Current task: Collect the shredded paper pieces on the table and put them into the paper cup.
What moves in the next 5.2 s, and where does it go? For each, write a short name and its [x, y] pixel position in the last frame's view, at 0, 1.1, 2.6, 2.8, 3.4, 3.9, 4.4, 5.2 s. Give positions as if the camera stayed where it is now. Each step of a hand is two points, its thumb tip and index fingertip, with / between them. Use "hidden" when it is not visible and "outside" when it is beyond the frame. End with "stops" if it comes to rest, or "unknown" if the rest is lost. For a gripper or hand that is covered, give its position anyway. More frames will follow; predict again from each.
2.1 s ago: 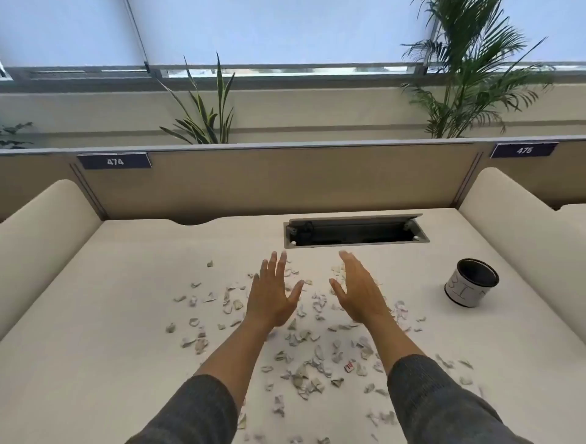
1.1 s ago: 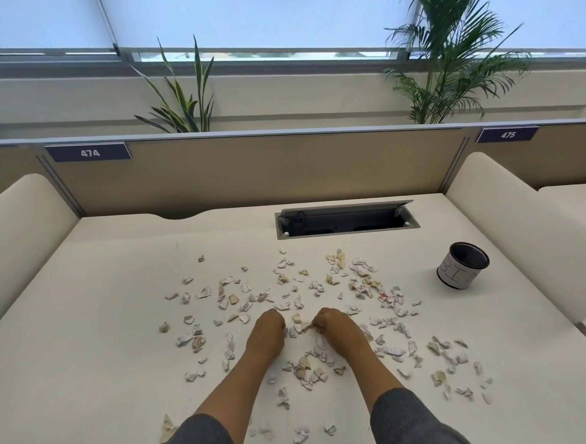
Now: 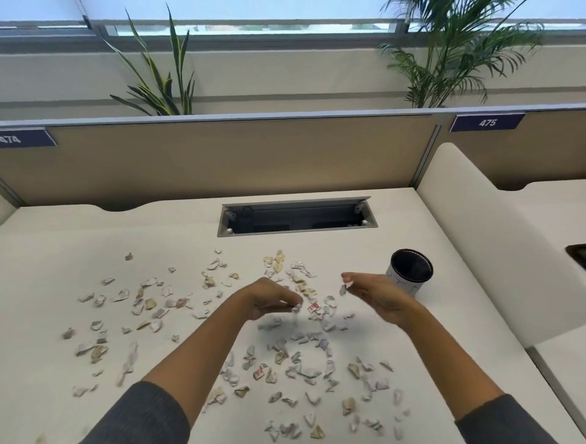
pinch of white paper scraps: [297, 308] [406, 263] hidden hidden hidden hidden hidden hidden
pinch of white paper scraps: [344, 288] [419, 262] hidden hidden hidden hidden hidden hidden
pinch of white paper scraps: hidden hidden [284, 343] [284, 340] [302, 322] [390, 271] [411, 261] hidden
pinch of white paper scraps: hidden hidden [328, 331] [334, 329] [416, 263] [421, 263] hidden hidden
left hand: [301, 302]/[302, 301] [407, 253]/[405, 257] [274, 337]/[279, 338] [275, 339]/[278, 339] [295, 320]/[297, 319] [392, 274]/[385, 269] [410, 250]/[406, 241] [360, 310]/[372, 300]
right hand: [350, 278]/[345, 276] [434, 268]/[421, 257] [335, 330]/[329, 326] [337, 327]/[334, 320] [413, 259]/[413, 258] [425, 257]/[421, 256] [429, 257]/[422, 254] [362, 269]/[355, 259]

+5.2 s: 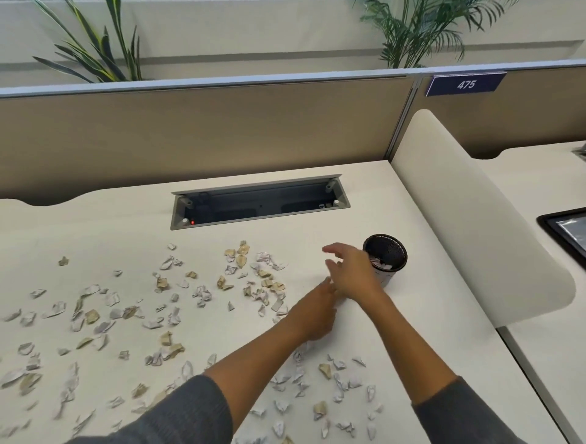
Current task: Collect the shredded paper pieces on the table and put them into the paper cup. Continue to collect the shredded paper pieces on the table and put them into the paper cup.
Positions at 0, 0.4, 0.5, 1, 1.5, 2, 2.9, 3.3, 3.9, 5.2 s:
small white paper scrap: hidden hidden hidden [307, 306] [359, 258] hidden hidden hidden hidden hidden
pinch of white paper scraps: hidden hidden hidden hidden [297, 350] [297, 350] [297, 350] [291, 354] [289, 342] [369, 251]
pinch of white and tan paper scraps: hidden hidden hidden [324, 370] [324, 370] [324, 370] [324, 370] [304, 367] [312, 367] [392, 254]
left hand: [331, 305]/[344, 291] [309, 309]/[325, 300] [305, 310]/[318, 305] [297, 305]/[306, 306] [360, 255]/[355, 252] [349, 257]/[356, 247] [284, 360]/[305, 342] [278, 362]/[281, 367] [274, 346]/[286, 346] [375, 247]/[373, 233]
right hand: [331, 261]/[324, 250] [335, 274]/[328, 253] [333, 277]/[329, 254] [337, 282]/[324, 277] [392, 248]/[391, 240] [402, 276]/[398, 263] [296, 382]/[317, 355] [291, 371]/[300, 357] [308, 371]/[306, 367] [402, 251]/[397, 245]

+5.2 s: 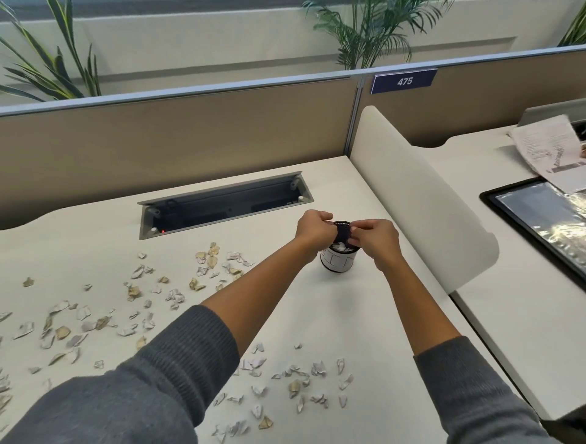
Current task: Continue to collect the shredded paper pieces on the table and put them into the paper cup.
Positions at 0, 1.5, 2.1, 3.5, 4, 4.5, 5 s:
pinch of white paper scraps: hidden [225, 371] [210, 372] [323, 242] [338, 234] hidden hidden
pinch of white paper scraps: hidden [245, 367] [234, 373] [348, 237] hidden hidden hidden
left hand: [331, 232]/[330, 220] [218, 379]/[231, 364] [204, 373]/[214, 375] [323, 248]/[320, 244] [333, 226]/[343, 220] [316, 262]/[327, 256] [287, 358]/[305, 338]
right hand: [356, 233]/[352, 228] [226, 393]/[245, 347] [237, 372]/[236, 368] [353, 237]/[351, 231] [367, 242]/[363, 235] [350, 295]/[348, 290] [334, 361]/[329, 348]

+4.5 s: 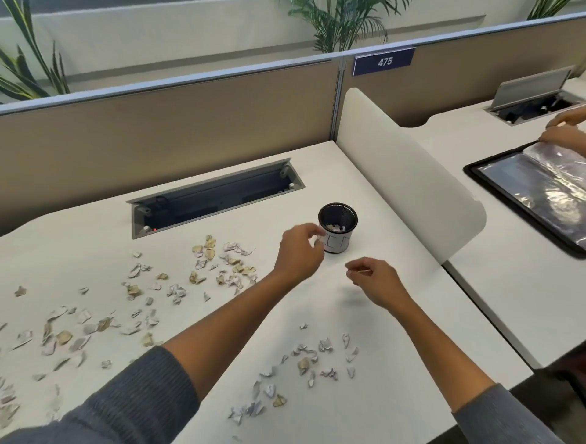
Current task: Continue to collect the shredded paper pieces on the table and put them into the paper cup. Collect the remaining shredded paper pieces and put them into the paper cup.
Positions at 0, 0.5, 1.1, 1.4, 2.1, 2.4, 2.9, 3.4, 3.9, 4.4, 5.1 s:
pinch of white paper scraps: [325, 346] [325, 346] [299, 363] [295, 361] [337, 228] [339, 209] hidden hidden hidden hidden hidden
pinch of white and tan paper scraps: hidden hidden hidden hidden [287, 367] [287, 367] [287, 367] [287, 368] [288, 369] [299, 338] [337, 218]
pinch of white paper scraps: hidden hidden hidden hidden [329, 377] [329, 377] [329, 377] [329, 377] [314, 383] [313, 375] [358, 305]
left hand: [315, 242]/[325, 235] [294, 337]/[310, 317] [273, 364]/[283, 362] [264, 362]/[278, 365] [262, 353]/[270, 352] [269, 347]/[279, 345] [280, 347]/[292, 345] [287, 369]/[298, 356] [287, 363]/[294, 363] [298, 339]/[299, 336] [329, 212]/[337, 211]
right hand: [349, 272]/[347, 267] [339, 335]/[333, 324] [291, 368]/[294, 351] [292, 361]/[292, 358] [336, 235]/[336, 234] [337, 217]/[339, 214] [341, 242]/[337, 238] [352, 342]/[354, 340] [296, 386]/[309, 368] [306, 374]/[306, 376] [345, 304]/[346, 305]

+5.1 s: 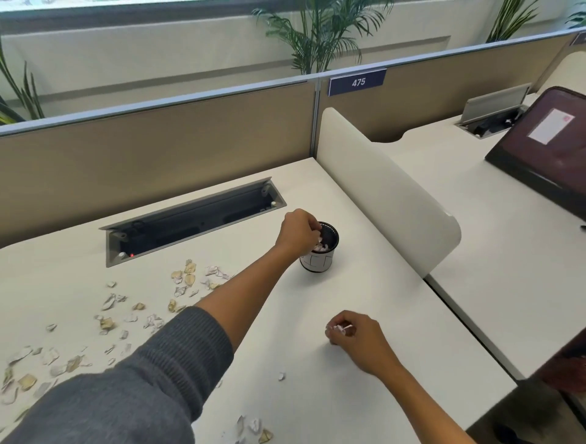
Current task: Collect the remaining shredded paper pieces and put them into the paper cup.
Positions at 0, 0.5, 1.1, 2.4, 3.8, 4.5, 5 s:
pinch of white paper scraps: [342, 329] [328, 228] hidden hidden hidden hidden hidden
clump of white and tan paper scraps: [220, 305] [220, 305] [220, 305] [253, 268] hidden hidden hidden
handful of white and tan paper scraps: hidden hidden hidden hidden [237, 310] [272, 311] [277, 312]
left hand: [310, 234]/[318, 232] [289, 248]/[302, 246] [215, 315]/[216, 298] [245, 321]/[217, 293] [237, 316]/[238, 317] [219, 290]/[216, 274] [190, 292]/[190, 268]
right hand: [329, 328]/[330, 330] [320, 230]/[322, 227] [261, 263]/[257, 255] [251, 276]/[251, 271] [250, 293]/[243, 298] [263, 301]/[251, 298] [266, 302]/[256, 301]

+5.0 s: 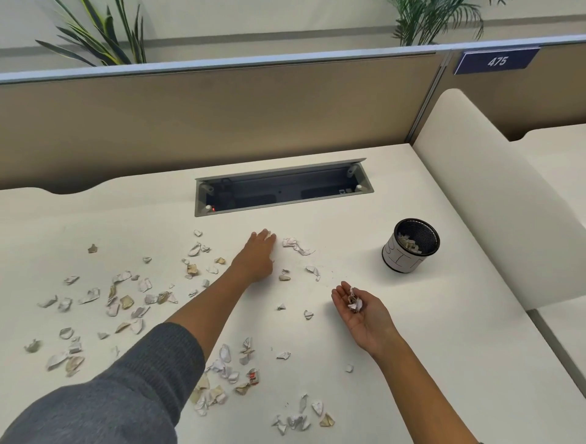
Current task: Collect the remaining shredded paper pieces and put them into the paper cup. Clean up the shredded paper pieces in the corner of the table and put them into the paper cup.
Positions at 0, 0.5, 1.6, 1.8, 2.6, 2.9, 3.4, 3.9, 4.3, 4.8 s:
handful of white and tan paper scraps: [354, 302] [339, 314] [353, 325] [389, 295] [410, 244] stops
left hand: [268, 258]/[270, 235] [259, 272]/[268, 273] [307, 298]/[313, 287] [306, 311]/[293, 287] [296, 316]/[294, 301] [290, 312]/[292, 312] [272, 325]/[285, 325] [282, 364]/[286, 356] [273, 383]/[284, 364] [234, 412]/[262, 381]
right hand: [347, 290]/[338, 287] [332, 302]/[321, 299] [354, 314]/[344, 308] [391, 281]/[385, 277] [439, 225]/[429, 228] [375, 271]/[367, 266] [319, 332]/[301, 310] [342, 380]/[339, 349] outside/[293, 393] outside/[269, 430]

